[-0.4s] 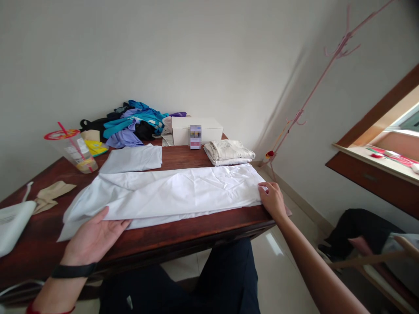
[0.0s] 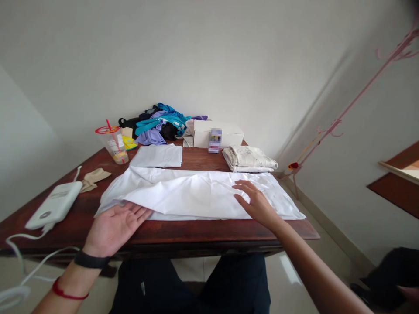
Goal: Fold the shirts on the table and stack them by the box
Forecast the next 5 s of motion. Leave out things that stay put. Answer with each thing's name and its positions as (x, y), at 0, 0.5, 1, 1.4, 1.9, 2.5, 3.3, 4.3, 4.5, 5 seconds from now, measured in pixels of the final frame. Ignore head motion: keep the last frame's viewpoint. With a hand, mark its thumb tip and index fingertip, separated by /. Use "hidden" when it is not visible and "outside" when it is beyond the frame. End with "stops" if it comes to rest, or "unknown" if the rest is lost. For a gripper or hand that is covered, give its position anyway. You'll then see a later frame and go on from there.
white collared shirt: (200, 195) (200, 197) (201, 199) (204, 202) (204, 200) (205, 198) (206, 195) (191, 197) stops
left hand: (133, 209)/(134, 198) (154, 202)/(162, 197) (127, 200)/(137, 187) (118, 202)/(128, 205) (163, 180)/(156, 184) (143, 192)/(136, 199) (179, 198)/(183, 180) (163, 206)/(168, 187) stops
right hand: (237, 195)/(232, 189) (188, 176)/(186, 172) (189, 178)/(189, 179) (192, 173)/(192, 175) (190, 176)/(187, 177) (187, 177)/(187, 177) (171, 211)/(164, 187) (227, 196)/(228, 184) (245, 197)/(246, 186) (250, 197)/(250, 186)

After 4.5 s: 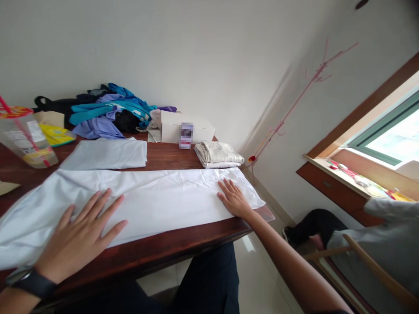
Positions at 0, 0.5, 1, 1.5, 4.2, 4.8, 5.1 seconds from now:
white collared shirt: (160, 202) (161, 203) (159, 204) (160, 202) (164, 213) (173, 210) (177, 214)
left hand: (117, 225)/(126, 200) (118, 223)/(124, 198) (125, 231)/(134, 210) (179, 222)/(181, 202) unknown
right hand: (217, 194)/(218, 183) (223, 194)/(221, 183) (245, 189)/(247, 186) (244, 190)/(248, 189) (216, 186)/(215, 180) (217, 188)/(219, 192) (224, 192)/(226, 191)

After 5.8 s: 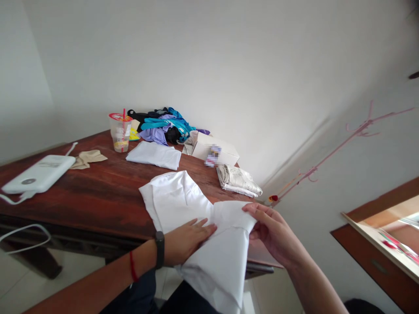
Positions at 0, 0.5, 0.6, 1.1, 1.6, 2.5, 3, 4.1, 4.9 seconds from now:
white collared shirt: (200, 231) (184, 215) (182, 215) (184, 216) (181, 215) (180, 224) (176, 228) (175, 226) (179, 224)
left hand: (200, 246)/(218, 230) (184, 247)/(198, 234) (170, 252)/(187, 240) (162, 205)/(164, 186) (174, 221)/(177, 196) (171, 198)/(177, 187) (162, 207)/(165, 195) (163, 206)/(161, 194) (167, 181)/(163, 175)
right hand: (248, 208)/(242, 211) (186, 177)/(185, 175) (182, 176)/(179, 171) (193, 181)/(195, 185) (191, 183)/(196, 174) (178, 193)/(181, 182) (177, 279)/(173, 231) (200, 277)/(191, 293) (208, 192)/(207, 197)

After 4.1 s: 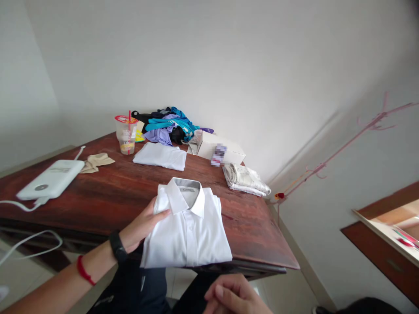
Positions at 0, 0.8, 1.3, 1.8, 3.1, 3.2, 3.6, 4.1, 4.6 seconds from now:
white collared shirt: (187, 229) (189, 225) (189, 226) (191, 226) (202, 196) (203, 195) (204, 190) stops
left hand: (174, 209)/(171, 196) (176, 183)/(171, 177) (176, 188)/(176, 183) (197, 219)/(199, 198) (203, 182)/(205, 174) stops
right hand: (217, 282)/(207, 297) (217, 192)/(216, 198) (219, 199)/(218, 201) (199, 218)/(204, 199) (211, 188)/(215, 175) (212, 189)/(215, 175) stops

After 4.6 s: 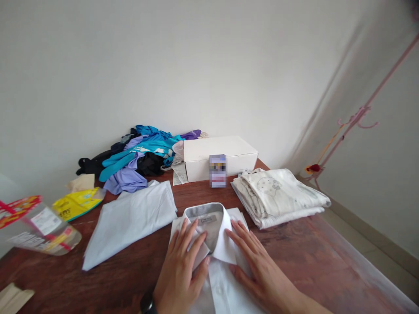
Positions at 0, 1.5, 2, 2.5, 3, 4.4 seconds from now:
white collared shirt: (215, 270) (219, 288) (218, 296) (212, 296) (208, 300) outside
left hand: (204, 256)/(209, 234) (205, 257)/(207, 232) (198, 260)/(188, 227) outside/(201, 302) outside unknown
right hand: (235, 266)/(226, 233) (234, 263)/(226, 232) (234, 269)/(228, 231) outside outside/(211, 305) (242, 259)/(242, 237)

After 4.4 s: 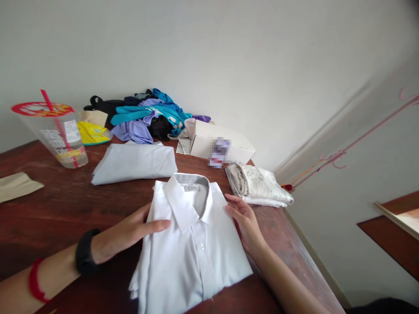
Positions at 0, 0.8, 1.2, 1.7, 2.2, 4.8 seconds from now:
white collared shirt: (191, 244) (186, 244) (185, 246) (247, 206) hidden (276, 183)
right hand: (226, 206)/(227, 197) (223, 207)/(217, 202) (219, 218)/(210, 213) (261, 178)/(254, 176) unknown

